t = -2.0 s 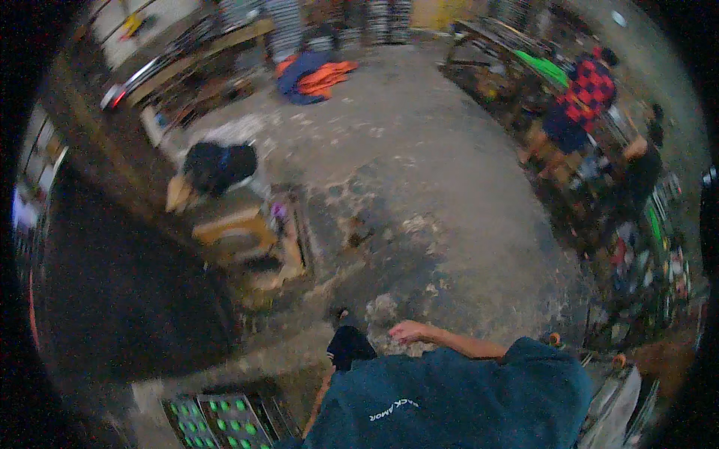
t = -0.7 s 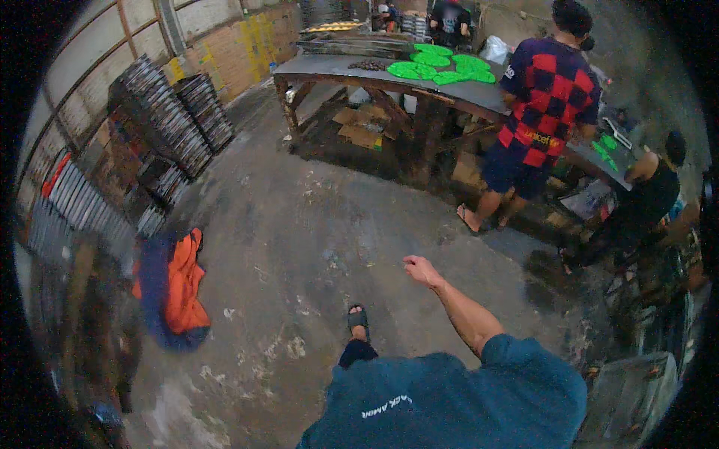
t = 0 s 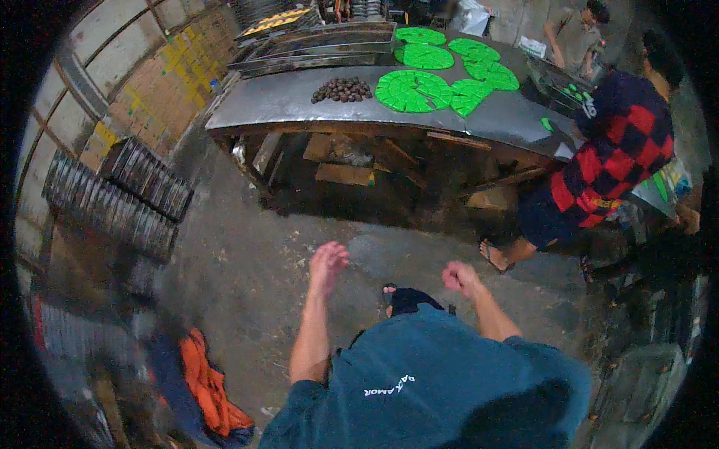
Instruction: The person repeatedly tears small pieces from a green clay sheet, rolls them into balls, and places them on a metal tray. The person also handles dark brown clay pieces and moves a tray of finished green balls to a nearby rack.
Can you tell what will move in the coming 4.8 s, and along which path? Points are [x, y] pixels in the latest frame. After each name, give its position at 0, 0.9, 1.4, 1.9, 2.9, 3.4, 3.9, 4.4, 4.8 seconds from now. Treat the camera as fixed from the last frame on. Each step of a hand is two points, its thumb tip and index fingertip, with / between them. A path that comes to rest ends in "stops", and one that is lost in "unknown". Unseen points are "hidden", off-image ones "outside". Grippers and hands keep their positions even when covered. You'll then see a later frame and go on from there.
scored green dough portion: [406, 99] [406, 99] [398, 106] [397, 100] [286, 81] stops
left hand: [328, 248]/[333, 243] [391, 78]/[389, 81] [398, 88]/[394, 91] [401, 88]/[402, 94] [257, 92]/[252, 91] [278, 77]/[282, 78] [288, 78]/[292, 80] [382, 64]/[386, 69] [411, 82]/[408, 81]
right hand: [453, 269]/[452, 275] [435, 115]/[436, 119] [419, 113]/[426, 119] [411, 106]/[420, 109] [306, 78]/[311, 73] [344, 95]/[349, 96] [347, 82]/[352, 80] [464, 127]/[467, 133] [445, 101]/[450, 103]

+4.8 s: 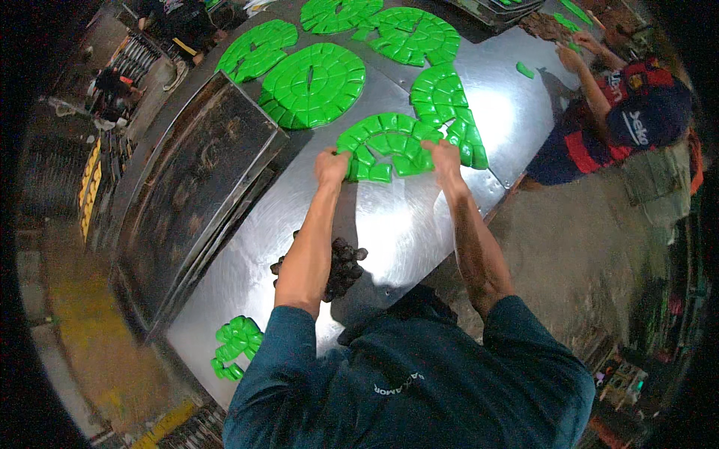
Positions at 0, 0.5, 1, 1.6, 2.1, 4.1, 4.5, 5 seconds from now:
arc-shaped scored green dough portion: [388, 143] [385, 144] [365, 185] [197, 309] stops
small green dough piece: [246, 389] [246, 389] [246, 389] [246, 389] [246, 389] [242, 357] [229, 370] [217, 373]
dark brown ball: hidden hidden hidden hidden hidden [302, 293] [221, 365] hidden
left hand: [344, 156]/[333, 153] [369, 141]/[359, 127] [332, 178]/[337, 158] [191, 347]/[185, 342] [254, 385]/[251, 381] [237, 362]/[237, 349] [216, 369]/[220, 359] [224, 380]/[213, 361]
right hand: [420, 150]/[423, 143] [406, 145]/[412, 128] [406, 179]/[397, 158] [271, 232]/[268, 215] [389, 141]/[398, 139] [300, 298]/[306, 286] [226, 365]/[216, 355] [225, 386]/[218, 385]

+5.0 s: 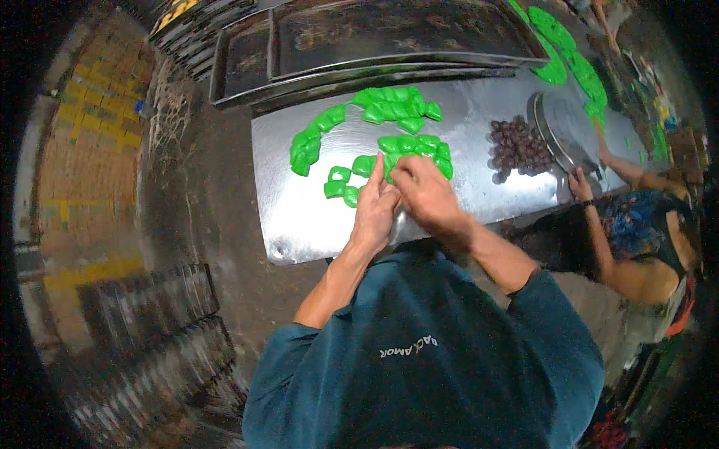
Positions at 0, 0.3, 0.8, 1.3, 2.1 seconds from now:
small green dough piece: [389, 171] [403, 139] [389, 138] [438, 195] [451, 218]
small green dough piece: [352, 196] [352, 196] [352, 196] [352, 196] [296, 227]
left hand: [392, 184]/[385, 158] [382, 122]/[400, 129] [361, 117]/[394, 126] [398, 208]/[400, 185] [291, 235]/[281, 227]
right hand: [403, 188]/[395, 180] [411, 136]/[403, 117] [401, 139]/[401, 118] [451, 211]/[441, 197] [448, 164]/[459, 142]

